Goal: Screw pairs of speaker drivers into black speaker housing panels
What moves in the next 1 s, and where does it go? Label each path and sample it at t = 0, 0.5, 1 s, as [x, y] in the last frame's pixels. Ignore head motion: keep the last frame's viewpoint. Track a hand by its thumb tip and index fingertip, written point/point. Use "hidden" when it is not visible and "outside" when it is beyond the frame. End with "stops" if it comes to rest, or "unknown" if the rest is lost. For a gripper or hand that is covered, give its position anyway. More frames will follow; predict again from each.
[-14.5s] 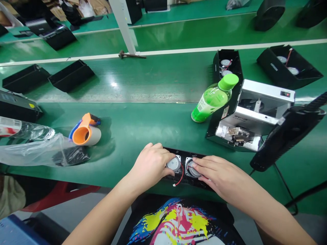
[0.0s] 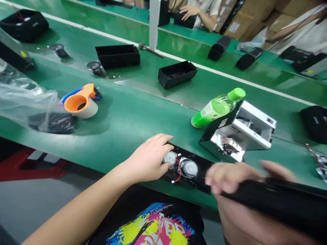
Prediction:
black electric screwdriver: hidden [314, 147] [298, 147]
left hand: [169, 163]/[174, 151] [162, 161]/[170, 151] [164, 163]/[170, 152]

